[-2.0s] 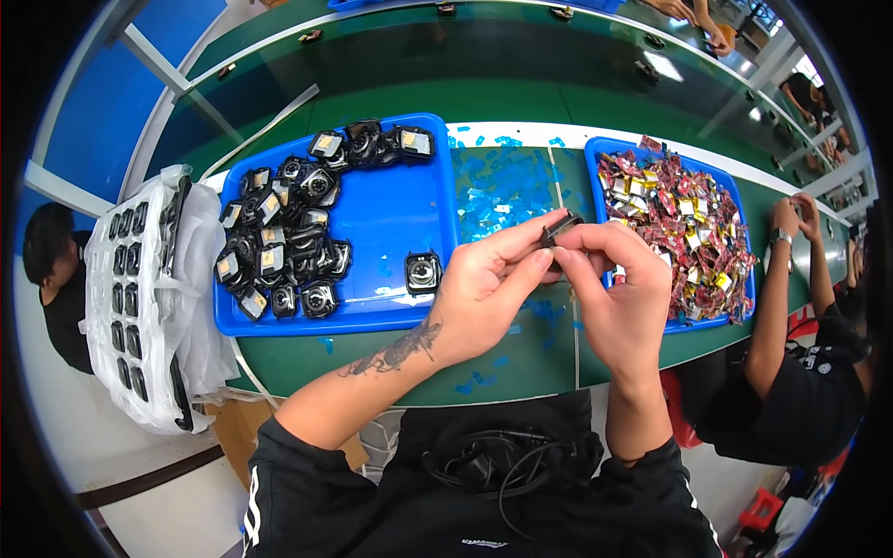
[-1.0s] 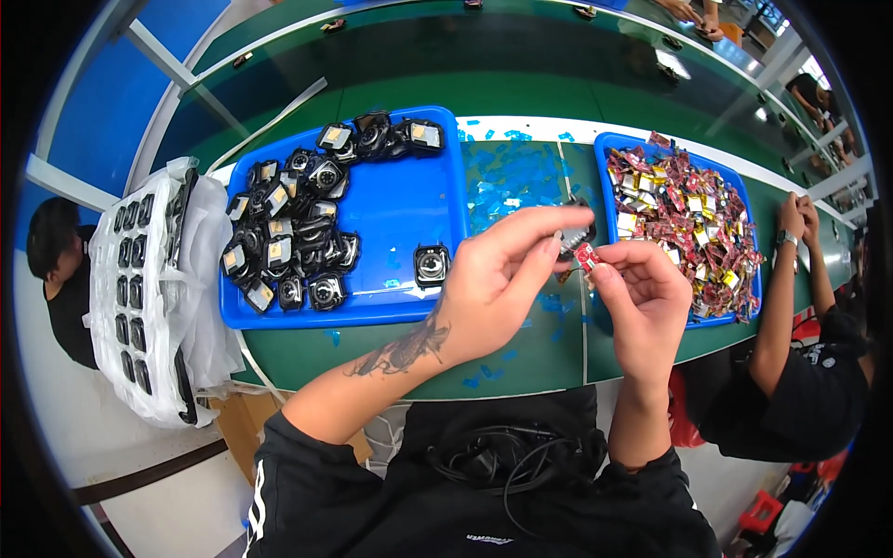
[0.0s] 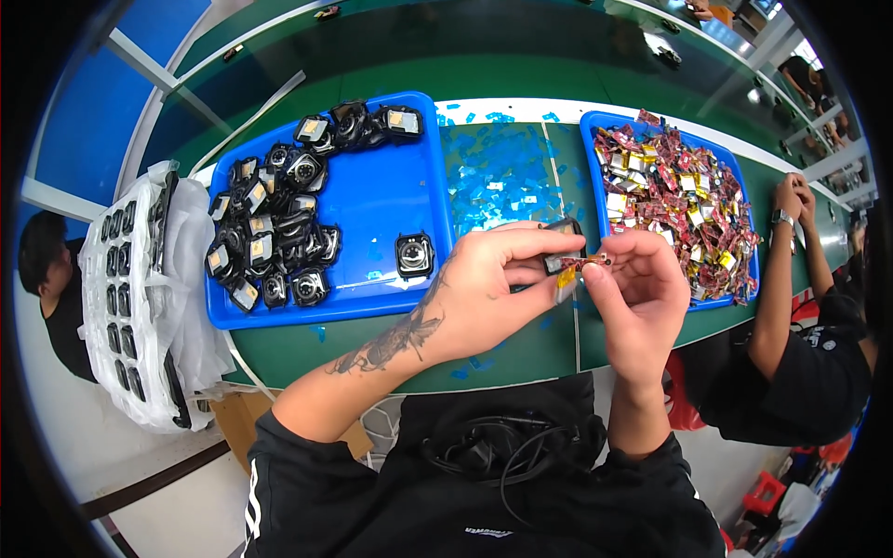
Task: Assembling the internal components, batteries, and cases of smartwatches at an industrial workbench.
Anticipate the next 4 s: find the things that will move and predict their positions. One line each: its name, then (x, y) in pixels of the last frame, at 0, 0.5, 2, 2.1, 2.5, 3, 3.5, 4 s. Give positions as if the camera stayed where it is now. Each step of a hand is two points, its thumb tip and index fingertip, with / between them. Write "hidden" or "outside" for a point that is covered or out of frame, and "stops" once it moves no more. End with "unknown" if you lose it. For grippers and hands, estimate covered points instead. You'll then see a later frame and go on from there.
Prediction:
black smartwatch case: (561, 240) (569, 240) (514, 67) (511, 82) (531, 80) stops
red circuit board with battery: (578, 268) (565, 259) (499, 69) (499, 84) (520, 79) stops
black smartwatch case: (414, 254) (414, 254) (423, 249) (418, 255) (408, 256) (422, 249) (552, 227) (506, 227)
left hand: (563, 282)/(579, 256) (558, 277)/(579, 241) (438, 268)/(424, 231) (429, 264)/(414, 229) (417, 262)/(397, 212) (429, 263)/(408, 216) (509, 180)/(552, 223) (484, 195)/(511, 224)
right hand: (581, 273)/(606, 232) (575, 264)/(607, 210) (500, 81)/(518, 61) (502, 88)/(520, 64) (700, 187)/(669, 172) unknown

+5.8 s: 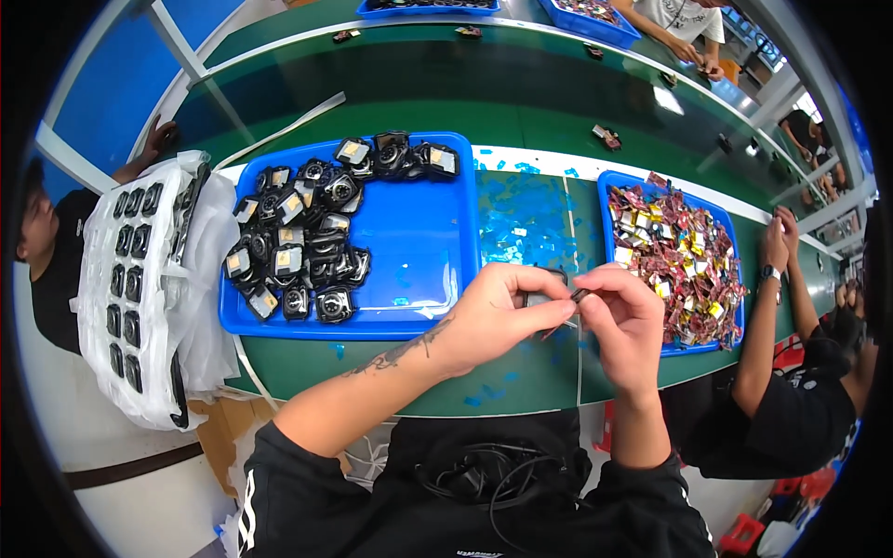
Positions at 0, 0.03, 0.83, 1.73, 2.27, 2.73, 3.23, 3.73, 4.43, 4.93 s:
black smartwatch case: (544, 290) (546, 291) (565, 268) (575, 281) (573, 276) (582, 289) (579, 307) (575, 331) (575, 305) (577, 312)
red circuit board with battery: (569, 307) (571, 308) (564, 295) (542, 340) (571, 314) (584, 340) (580, 353) (588, 368) (580, 337) (585, 334)
left hand: (572, 303)/(576, 307) (571, 303)/(578, 305) (549, 296)/(565, 246) (549, 289)/(549, 216) (544, 291)/(570, 281) (556, 322)/(572, 303) (554, 339)/(581, 324) (559, 360)/(565, 348) (562, 339)/(583, 315) (564, 331)/(595, 296)
right hand: (582, 304)/(576, 280) (588, 300)/(584, 280) (567, 287)/(571, 280) (538, 316)/(568, 247) (549, 326)/(584, 273) (580, 346)/(580, 321) (587, 356)/(586, 336) (590, 353)/(597, 343) (579, 338)/(603, 301) (577, 327)/(609, 278)

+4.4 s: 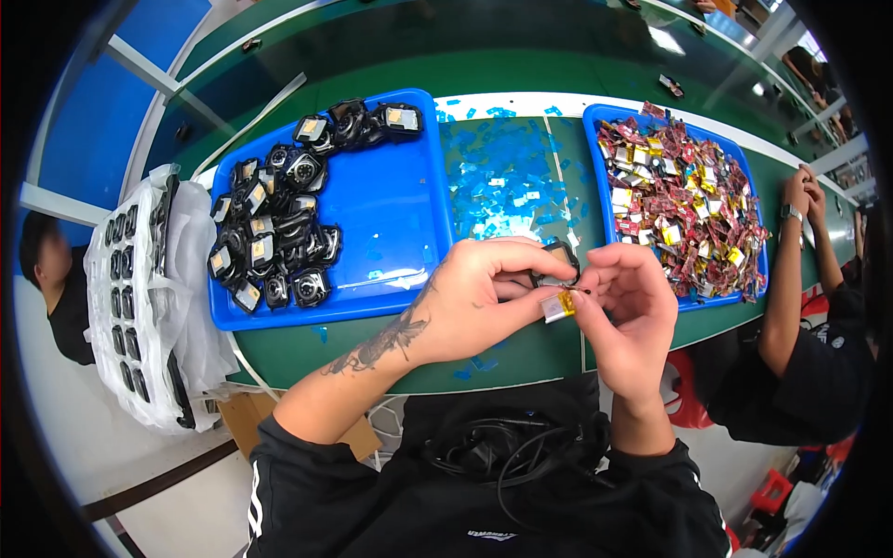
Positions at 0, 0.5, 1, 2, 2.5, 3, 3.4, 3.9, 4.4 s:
black smartwatch case: (555, 261) (554, 269) (525, 89) (587, 59) stops
red circuit board with battery: (564, 299) (564, 294) (513, 94) (579, 55) stops
black smartwatch case: hidden hidden hidden (418, 244) (477, 200) (469, 189) (473, 195) (470, 191) (499, 212)
red circuit board with battery: hidden hidden hidden hidden hidden (720, 200) (683, 236) (543, 263) (545, 247)
left hand: (550, 301)/(572, 271) (551, 291)/(583, 248) (420, 129)/(409, 68) (410, 234)/(420, 209) (473, 202)/(465, 175) (487, 198)/(479, 179) (472, 191)/(483, 177) (477, 191)/(470, 164) (530, 262)/(537, 246)
right hand: (571, 297)/(594, 253) (569, 284)/(600, 225) (556, 100)/(554, 66) (665, 170)/(660, 157) (686, 180)/(697, 165) (722, 199)/(724, 186) (691, 229)/(700, 220) (583, 255)/(596, 237) (552, 243)/(565, 230)

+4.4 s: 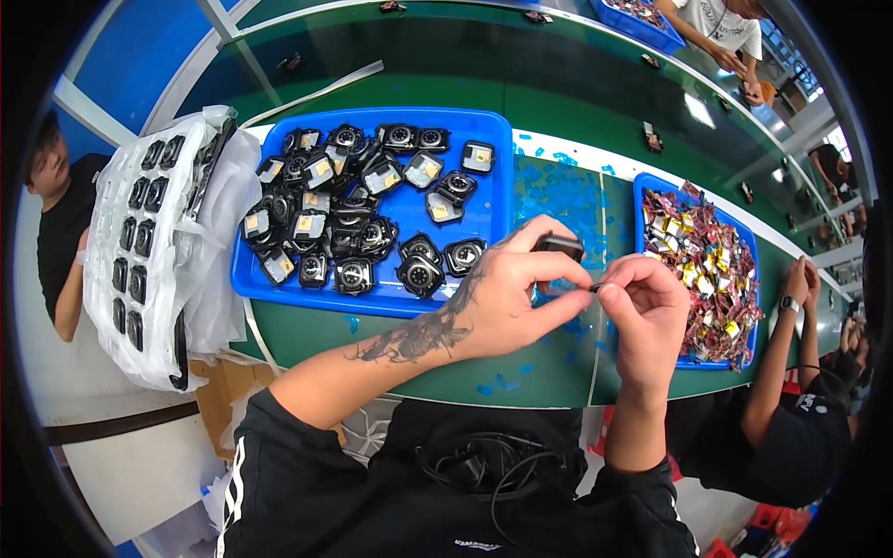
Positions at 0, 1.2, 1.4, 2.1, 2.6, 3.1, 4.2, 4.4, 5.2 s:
black smartwatch case: (558, 250) (570, 249) (578, 254) (592, 258) (595, 258) (594, 275) (603, 288) (603, 291) (582, 122)
red circuit board with battery: (592, 289) (604, 294) (580, 288) (580, 306) (599, 292) (611, 309) (589, 295) (589, 295) (568, 117)
black smartwatch case: (458, 186) (458, 186) (458, 186) (458, 186) (458, 186) (458, 186) (458, 186) (458, 186) (494, 199)
left hand: (575, 299)/(584, 287) (561, 267)/(581, 219) (565, 278)/(581, 219) (564, 292)/(589, 244) (569, 277)/(587, 220) (575, 310)/(608, 289) (577, 316)/(601, 279) (575, 313)/(602, 277) (468, 205)/(467, 179)
right hand: (600, 287)/(612, 278) (616, 275)/(617, 260) (585, 279)/(585, 261) (584, 280)/(594, 276) (582, 318)/(606, 286) (610, 319)/(617, 306) (593, 309)/(622, 278) (589, 307)/(624, 264) (572, 129)/(591, 117)

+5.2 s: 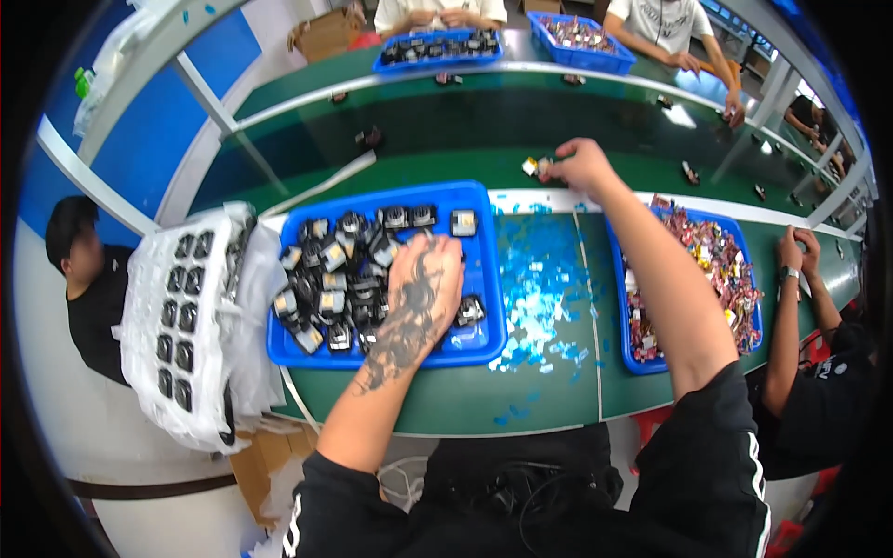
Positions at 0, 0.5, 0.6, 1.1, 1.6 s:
black smartwatch case: (477, 257) (499, 262) (505, 269) (502, 280) (515, 273)
red circuit board with battery: hidden hidden hidden (677, 240) (668, 260)
left hand: (459, 265)/(454, 243) (505, 261)/(507, 245) (513, 266)/(512, 254) (513, 273)/(507, 263) (533, 283)/(533, 246)
right hand: (543, 175)/(558, 159) (617, 195)/(616, 188) (639, 241)/(637, 234) (675, 243)/(680, 239) (667, 262)/(677, 254)

